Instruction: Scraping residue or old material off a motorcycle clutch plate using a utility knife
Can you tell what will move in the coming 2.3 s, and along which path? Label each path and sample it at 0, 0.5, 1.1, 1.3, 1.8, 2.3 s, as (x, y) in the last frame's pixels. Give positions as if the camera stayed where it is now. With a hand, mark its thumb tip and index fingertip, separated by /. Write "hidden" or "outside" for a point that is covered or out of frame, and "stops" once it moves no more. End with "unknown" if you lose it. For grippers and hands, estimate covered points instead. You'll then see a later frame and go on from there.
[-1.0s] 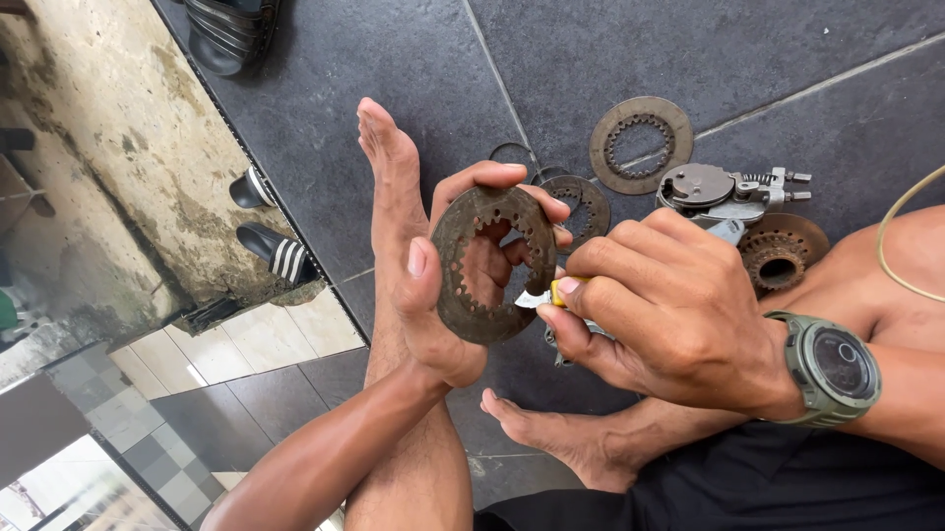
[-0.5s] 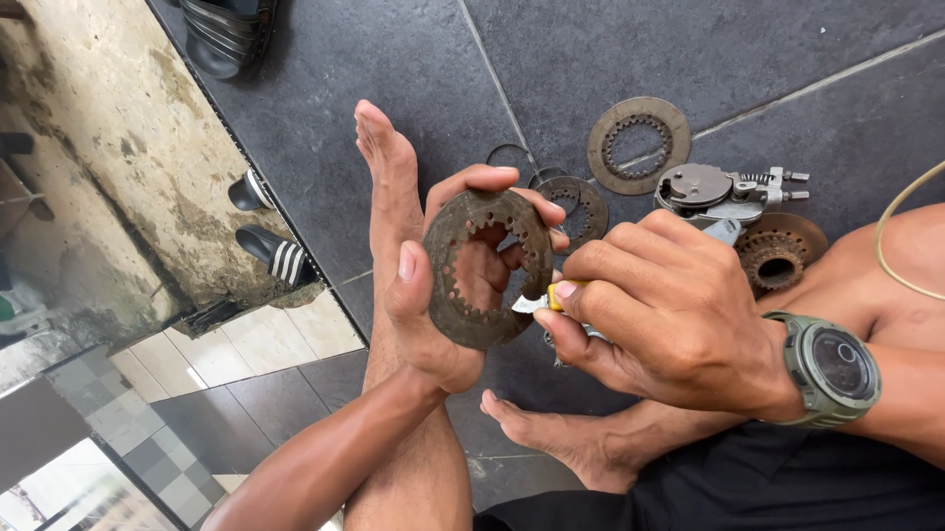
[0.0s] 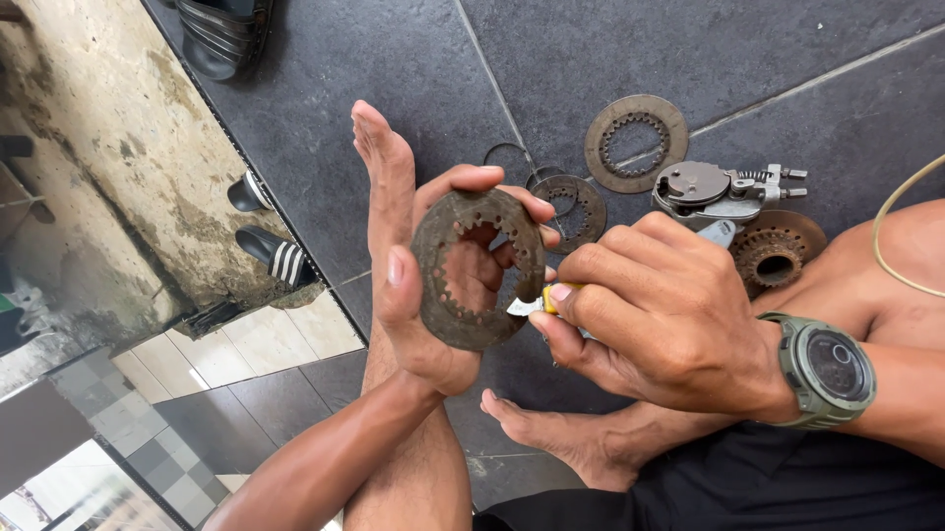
left hand: (404, 255)/(374, 115) (400, 261)/(371, 114) (405, 262)/(373, 117) (389, 260)/(478, 161) (412, 272)/(388, 110) (411, 264)/(376, 113)

